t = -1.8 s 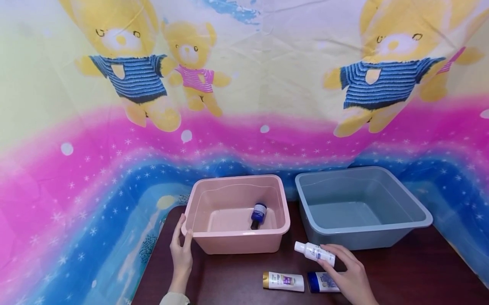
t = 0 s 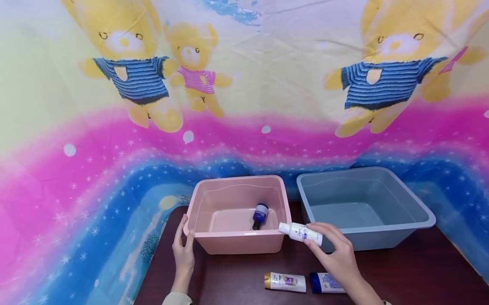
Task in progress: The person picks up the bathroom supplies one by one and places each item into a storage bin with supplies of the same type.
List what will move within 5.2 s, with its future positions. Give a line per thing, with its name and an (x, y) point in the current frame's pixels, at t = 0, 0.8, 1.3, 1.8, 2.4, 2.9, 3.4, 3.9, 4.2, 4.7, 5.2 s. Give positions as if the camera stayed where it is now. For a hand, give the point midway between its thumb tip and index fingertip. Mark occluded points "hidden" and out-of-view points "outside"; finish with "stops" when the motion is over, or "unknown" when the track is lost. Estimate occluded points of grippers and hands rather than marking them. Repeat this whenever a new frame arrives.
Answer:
small white bottle with white cap: (301, 233) (289, 228) (285, 223) (281, 223) (277, 221) (273, 219) (271, 219) (267, 218) (265, 218) (263, 220) (261, 216)
right hand: (310, 236) (298, 229) (294, 225) (289, 224) (285, 222) (280, 220) (278, 220) (273, 218) (272, 219) (269, 220) (267, 217)

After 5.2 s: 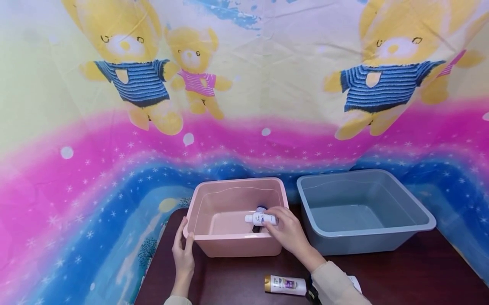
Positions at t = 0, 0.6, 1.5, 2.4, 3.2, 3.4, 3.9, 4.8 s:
left hand: (189, 226) (190, 226) (189, 226) (189, 226) (189, 227) (189, 226) (186, 227) (195, 239)
right hand: (267, 219) (266, 216) (267, 216) (268, 217) (270, 222) (272, 224) (278, 228) (297, 243)

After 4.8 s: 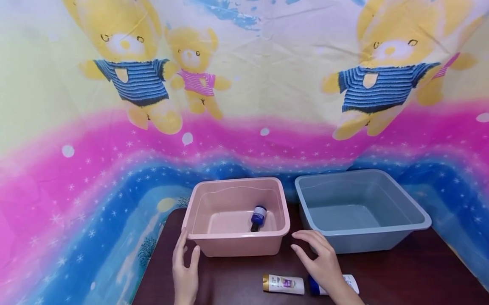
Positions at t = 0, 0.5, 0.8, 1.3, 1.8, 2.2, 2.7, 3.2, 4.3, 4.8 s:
left hand: (193, 238) (221, 245) (234, 245) (257, 249) (278, 251) (297, 254) (313, 246) (314, 230) (320, 220) (321, 224)
right hand: (295, 242) (313, 252) (324, 257) (348, 262) (364, 264) (378, 266) (387, 272) (386, 275) (379, 274) (348, 280)

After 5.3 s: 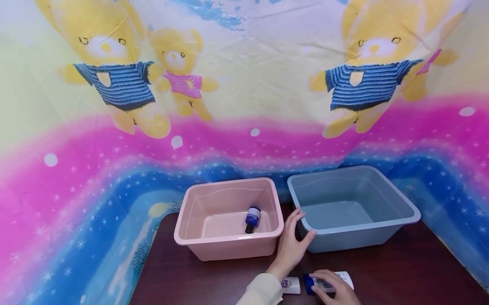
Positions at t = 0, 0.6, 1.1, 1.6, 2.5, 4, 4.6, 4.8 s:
white bottle with gold cap: (290, 286) (290, 286) (288, 289) (288, 288) (293, 289) (333, 278) (350, 270) (356, 269)
right hand: (313, 283) (296, 280) (288, 277) (285, 286) (291, 285) (340, 277) (357, 272) (362, 270)

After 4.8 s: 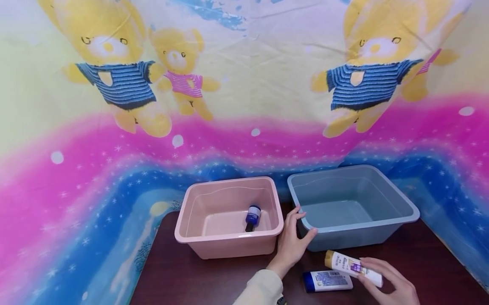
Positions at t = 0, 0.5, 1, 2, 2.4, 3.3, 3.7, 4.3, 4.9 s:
white bottle with gold cap: (354, 268) (360, 260) (361, 247) (347, 224) (341, 219) (331, 212) (329, 214) (328, 219) (331, 222)
right hand: (362, 269) (369, 264) (372, 252) (358, 226) (350, 220) (339, 213) (336, 214) (334, 217) (333, 218)

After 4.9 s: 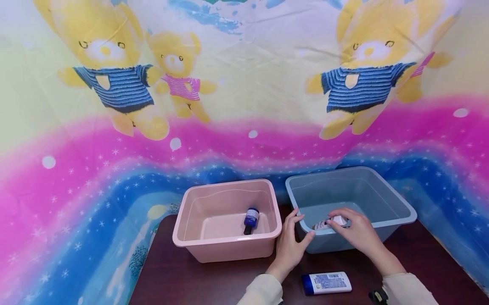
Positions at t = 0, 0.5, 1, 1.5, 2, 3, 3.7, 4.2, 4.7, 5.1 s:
right hand: (331, 220) (331, 219) (337, 216) (342, 217) (349, 225) (346, 250) (338, 263) (334, 271) (334, 276) (334, 279)

